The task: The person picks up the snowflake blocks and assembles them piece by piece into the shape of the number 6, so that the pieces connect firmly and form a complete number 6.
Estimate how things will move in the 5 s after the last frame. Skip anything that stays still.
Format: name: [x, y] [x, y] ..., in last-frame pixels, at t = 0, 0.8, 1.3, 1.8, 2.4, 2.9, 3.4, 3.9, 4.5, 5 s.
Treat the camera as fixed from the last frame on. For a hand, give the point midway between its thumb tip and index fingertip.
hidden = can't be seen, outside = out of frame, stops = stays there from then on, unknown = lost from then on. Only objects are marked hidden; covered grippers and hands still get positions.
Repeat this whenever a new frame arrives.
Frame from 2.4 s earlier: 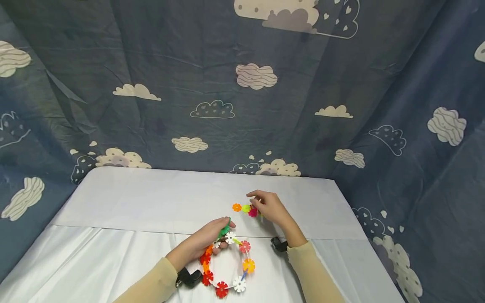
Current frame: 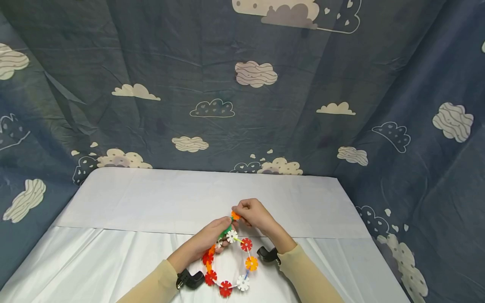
multicolored snowflake block assembly: [230, 261] [231, 254] [228, 255] [227, 256] [227, 256] [226, 257] [230, 258] [228, 259] [225, 233] [227, 232]
orange snowflake block: [235, 215] [230, 209] [225, 212] [225, 213] [224, 213] [224, 215] [224, 218] [215, 215] [211, 194] [217, 201]
lime green snowflake block: [248, 208] [248, 208] [247, 209] [238, 209] [232, 211] [230, 212] [229, 213] [228, 214] [222, 192] [221, 195]
left hand: [242, 222] [238, 215] [232, 214] [232, 214] [233, 214] [232, 216] [235, 211] [235, 211] [229, 191] [229, 193]
right hand: [243, 212] [262, 195] [255, 209] [247, 211] [242, 212] [238, 212] [237, 212] [247, 199] [262, 207] [262, 205]

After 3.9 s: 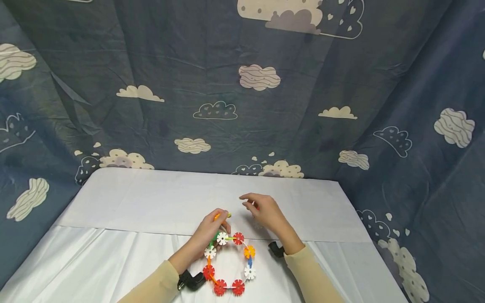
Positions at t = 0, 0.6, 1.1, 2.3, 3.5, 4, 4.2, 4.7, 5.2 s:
multicolored snowflake block assembly: [229, 261] [226, 235] [228, 234] [229, 235] [231, 235] [235, 237] [234, 236] [237, 236] [234, 240]
orange snowflake block: [217, 216] [213, 195] [219, 202] [220, 204] [221, 204] [221, 206] [221, 205] [220, 204] [217, 201]
lime green snowflake block: [229, 215] [223, 193] [223, 197] [225, 199] [226, 199] [226, 199] [226, 199] [226, 198] [221, 197]
pink snowflake block: hidden [256, 214] [255, 210] [230, 194] [230, 195] [229, 196] [229, 195] [230, 194] [226, 192]
red snowflake block: [256, 209] [256, 209] [256, 209] [256, 209] [256, 209] [256, 209] [258, 208] [250, 215] [250, 223]
left hand: [236, 213] [231, 193] [230, 195] [233, 199] stops
right hand: [248, 201] [263, 209] [263, 207] [239, 192] [264, 209] [261, 210] [263, 210] [254, 218] [255, 228]

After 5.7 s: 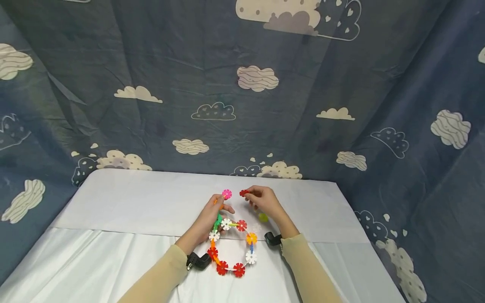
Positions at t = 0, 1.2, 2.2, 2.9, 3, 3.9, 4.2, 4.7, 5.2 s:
red snowflake block: [243, 193] [234, 195] stops
white snowflake block: hidden hidden [257, 227] [242, 196] stops
lime green snowflake block: [263, 217] [263, 217] [263, 217] [263, 217] [263, 217] [263, 217] [263, 218] [256, 203] [248, 197]
right hand: [252, 196] [243, 195] [263, 227] [250, 197] [250, 197] [250, 196] [266, 209] [264, 203] [256, 197]

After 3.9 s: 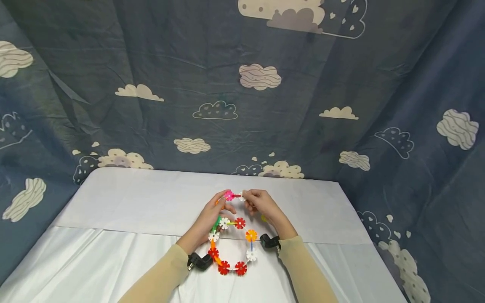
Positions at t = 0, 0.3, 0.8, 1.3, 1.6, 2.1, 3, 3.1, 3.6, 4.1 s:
lime green snowflake block: [264, 218] [265, 218] [257, 203] [250, 196] stops
right hand: [252, 196] [267, 209] [265, 203] [258, 196] stops

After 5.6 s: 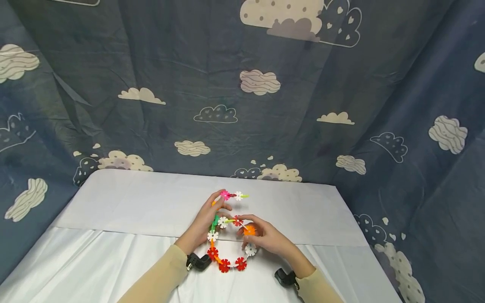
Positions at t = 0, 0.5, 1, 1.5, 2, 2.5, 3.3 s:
multicolored snowflake block assembly: [231, 239] [230, 232] [225, 212] [225, 215] stops
orange snowflake block: [214, 203] [211, 194] [211, 178] [211, 183] [211, 188] stops
pink snowflake block: [225, 195] [223, 187] [218, 174] [219, 182] stops
red snowflake block: [232, 195] [231, 188] [224, 174] [225, 182] stops
white snowflake block: [239, 195] [238, 190] [230, 175] [230, 183] stops
lime green snowflake block: [246, 196] [245, 192] [237, 176] [236, 183] stops
left hand: [231, 192] [229, 186] [224, 173] [220, 181] [219, 208] [216, 209] [218, 212]
right hand: [247, 226] [247, 217] [242, 201] [243, 206] [248, 212] [245, 184] [249, 217]

